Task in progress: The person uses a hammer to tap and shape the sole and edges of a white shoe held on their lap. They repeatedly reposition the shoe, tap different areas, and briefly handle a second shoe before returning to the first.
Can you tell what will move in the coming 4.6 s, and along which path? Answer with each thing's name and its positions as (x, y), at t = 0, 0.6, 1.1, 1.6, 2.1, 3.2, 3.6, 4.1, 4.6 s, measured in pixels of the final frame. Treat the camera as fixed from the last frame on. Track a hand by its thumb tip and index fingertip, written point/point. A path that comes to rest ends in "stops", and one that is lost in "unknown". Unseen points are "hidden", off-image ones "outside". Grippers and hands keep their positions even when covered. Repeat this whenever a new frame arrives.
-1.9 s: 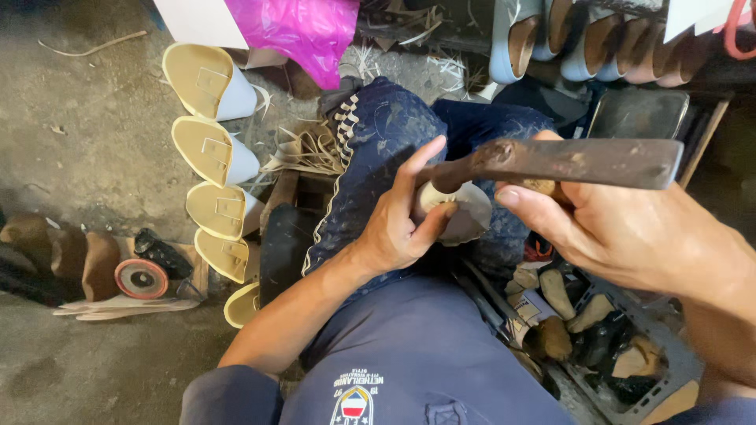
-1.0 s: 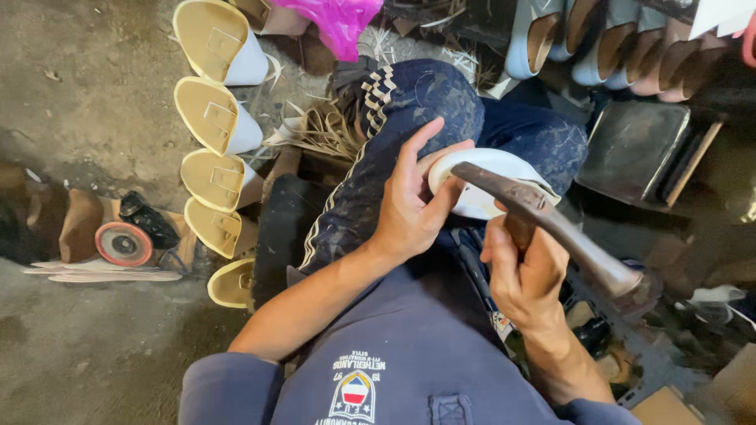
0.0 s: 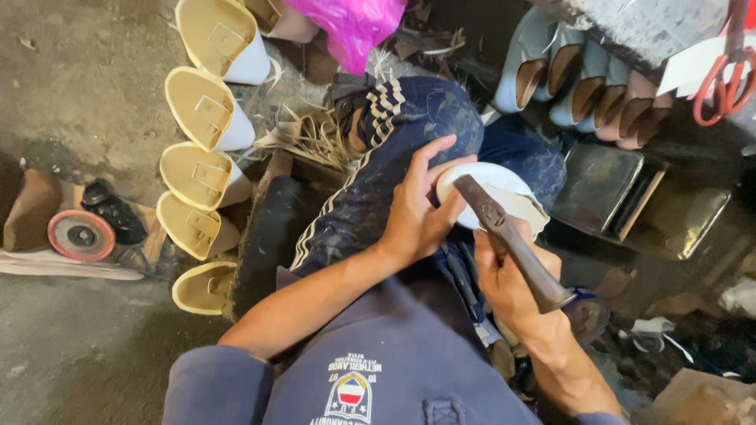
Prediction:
cobbler's hammer with wooden handle: (506, 236) (541, 219) (520, 208) (520, 225) (593, 235) (593, 204) (608, 284) (587, 353) (575, 336)
white shoe with two straps: (494, 196) (480, 193) (478, 194) (480, 189) (492, 208) (498, 208) (520, 246) (501, 264) (494, 256)
left hand: (464, 191)/(453, 138) (467, 191)/(453, 138) (477, 196)/(464, 146) (475, 188)/(464, 139) (492, 218)/(492, 131) (546, 138)/(538, 162) (523, 282)/(551, 212) (502, 300)/(531, 238) (489, 285)/(513, 216)
right hand: (477, 234)/(496, 236) (514, 243)/(495, 252) (494, 209)/(502, 203) (494, 250)/(489, 229) (562, 226)/(556, 220) (571, 210)/(583, 186) (584, 288)/(567, 287) (572, 364)/(565, 331) (561, 340)/(547, 323)

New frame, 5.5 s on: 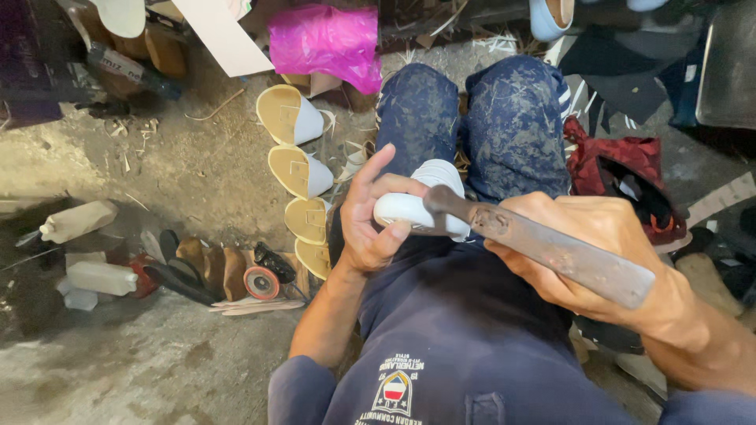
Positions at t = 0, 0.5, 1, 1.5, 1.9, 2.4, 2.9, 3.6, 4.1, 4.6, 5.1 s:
cobbler's hammer with wooden handle: (522, 236) (530, 224) (622, 200) (635, 185) (671, 154) (706, 50) hidden hidden hidden hidden outside
white shoe with two straps: (425, 203) (419, 195) (421, 238) (477, 149) (479, 144) (468, 152) (440, 147) (443, 130) (446, 130) (448, 135) (465, 160)
metal pincers: (519, 247) (519, 247) (519, 247) (519, 247) (519, 247) (519, 247) (519, 247) (625, 289) (570, 183) (575, 190) (545, 89)
left hand: (405, 226)/(386, 149) (395, 209)/(379, 140) (454, 297)/(431, 228) (486, 192)/(468, 149) (486, 184)/(468, 150) (490, 247)/(486, 226) (401, 152)/(413, 110) (408, 107)/(456, 89) (390, 107)/(459, 83) (415, 119)/(451, 99) (461, 151)/(447, 114)
right hand: (502, 246)/(494, 230) (499, 239)/(502, 212) (596, 209)/(595, 198) (608, 193)/(608, 194) (621, 166)/(616, 173) (662, 59)/(696, 17) outside (619, 292)/(583, 246) (555, 187)/(541, 193) (554, 195)/(543, 191) (494, 131)/(521, 106)

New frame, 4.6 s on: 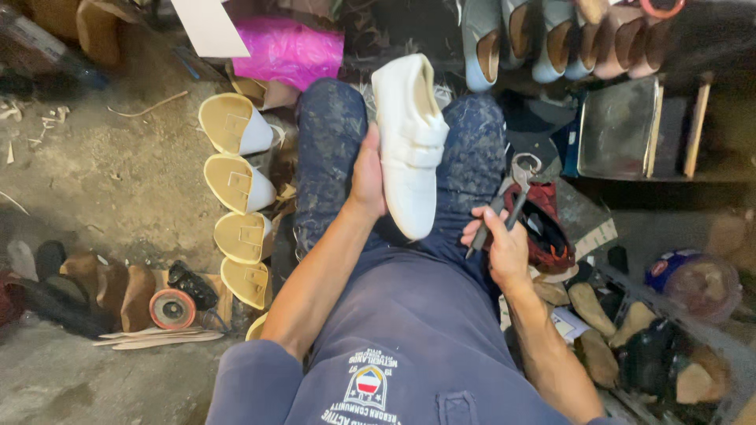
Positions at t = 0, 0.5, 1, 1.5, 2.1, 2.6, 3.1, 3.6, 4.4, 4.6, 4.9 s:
white shoe with two straps: (409, 144) (423, 165) (456, 135) (471, 195) (452, 135) (436, 223) (432, 210) (432, 209) (443, 128) (432, 111) (432, 173)
metal pincers: (508, 201) (490, 108) (533, 167) (516, 272) (477, 187) (532, 158) (523, 137) (502, 217) (474, 199) (455, 170) (461, 244)
left hand: (379, 129)/(408, 119) (419, 160)/(409, 126) (456, 158)/(423, 82) (444, 223)/(481, 162) (450, 161)/(449, 83) (438, 141)/(438, 130) (439, 173)/(429, 100) (447, 260)/(425, 190) (450, 168)/(438, 88) (443, 149)/(422, 69) (435, 210)/(405, 120)
right hand: (488, 212)/(479, 210) (445, 148)/(467, 131) (510, 188)/(490, 187) (520, 297)/(499, 269) (467, 203)/(462, 211) (495, 197)/(496, 176) (503, 162)/(489, 148) (490, 235)/(480, 225) (468, 226)/(458, 213) (453, 188)/(448, 204) (457, 239)/(450, 232)

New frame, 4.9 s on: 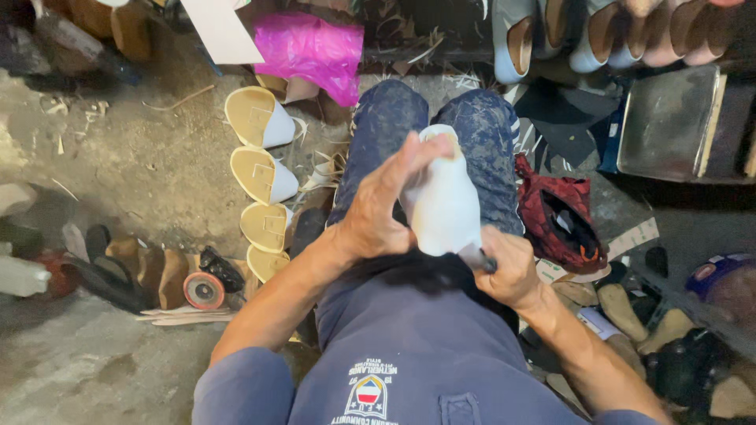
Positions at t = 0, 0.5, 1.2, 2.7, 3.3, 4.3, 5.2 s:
white shoe with two straps: (443, 195) (425, 227) (408, 139) (398, 182) (369, 100) (499, 24) (510, 66)
metal pincers: (478, 257) (483, 297) (456, 214) (487, 268) stops
left hand: (450, 225)/(416, 138) (446, 259)/(414, 222) (423, 166)/(391, 89) (352, 240)/(337, 207) (360, 93)/(341, 38) outside (535, 96)/(511, 8)
right hand: (474, 249)/(468, 242) (466, 287)/(473, 261) (458, 235)/(432, 213) outside outside (515, 146)/(499, 117) (520, 164)/(504, 141)

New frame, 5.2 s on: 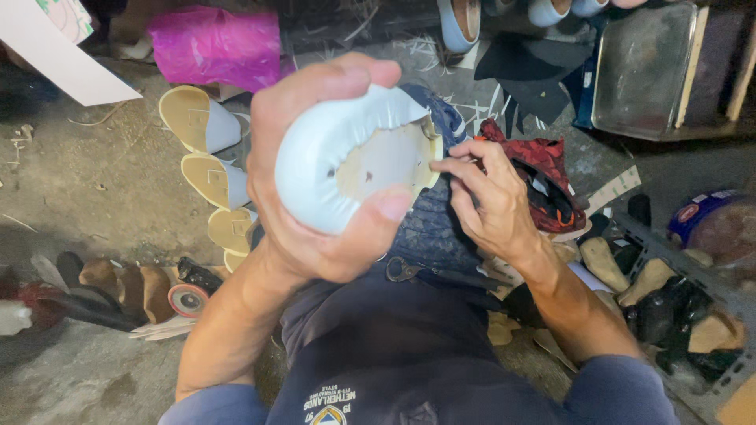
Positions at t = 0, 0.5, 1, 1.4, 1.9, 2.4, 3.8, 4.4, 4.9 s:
white shoe with two straps: (360, 159) (351, 240) (363, 253) (350, 256) (299, 247) (300, 244) (369, 245) (329, 217) (308, 226)
left hand: (399, 192)/(347, 80) (378, 313)/(328, 246) (373, 355)/(330, 328) (374, 334)/(314, 312) (328, 312)/(265, 287) (328, 315)/(262, 285) (393, 337)/(348, 332) (357, 267)/(269, 176) (248, 309)/(213, 183)
right hand: (457, 178)/(436, 156) (460, 195)/(432, 163) (446, 224)/(422, 213) (387, 66)/outside outside (400, 61)/(393, 35) (435, 227)/(416, 200) (487, 164)/(488, 134) (491, 172)/(502, 133)

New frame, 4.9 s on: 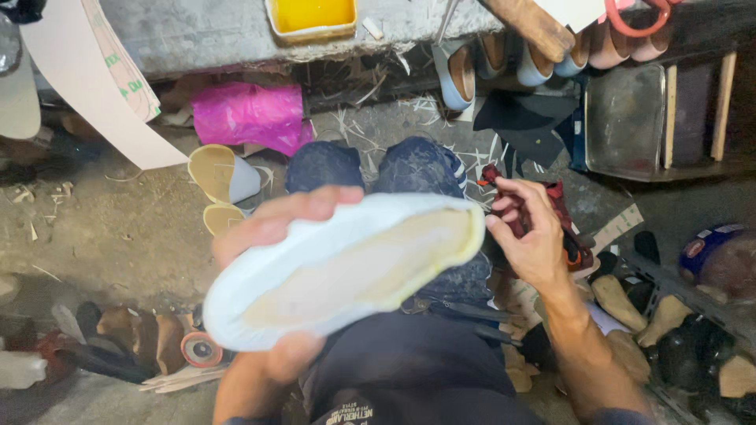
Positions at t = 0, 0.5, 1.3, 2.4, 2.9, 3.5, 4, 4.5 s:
white shoe with two straps: (348, 269) outside outside outside outside (345, 270) (407, 302) (407, 302)
white shoe with fully folded edges: hidden hidden hidden (752, 104) (564, 187) (519, 217) (338, 286) (360, 204)
left hand: (303, 337)/(278, 237) outside outside outside outside (267, 285)/(273, 247) (308, 300)/(343, 198) (399, 197)/(405, 180)
right hand: (493, 217)/(499, 182) (480, 257)/(486, 267) (455, 265)/(453, 239) (711, 221)/(658, 157) (563, 229)/(507, 217) (558, 263)/(501, 238) (502, 209)/(465, 184) unknown

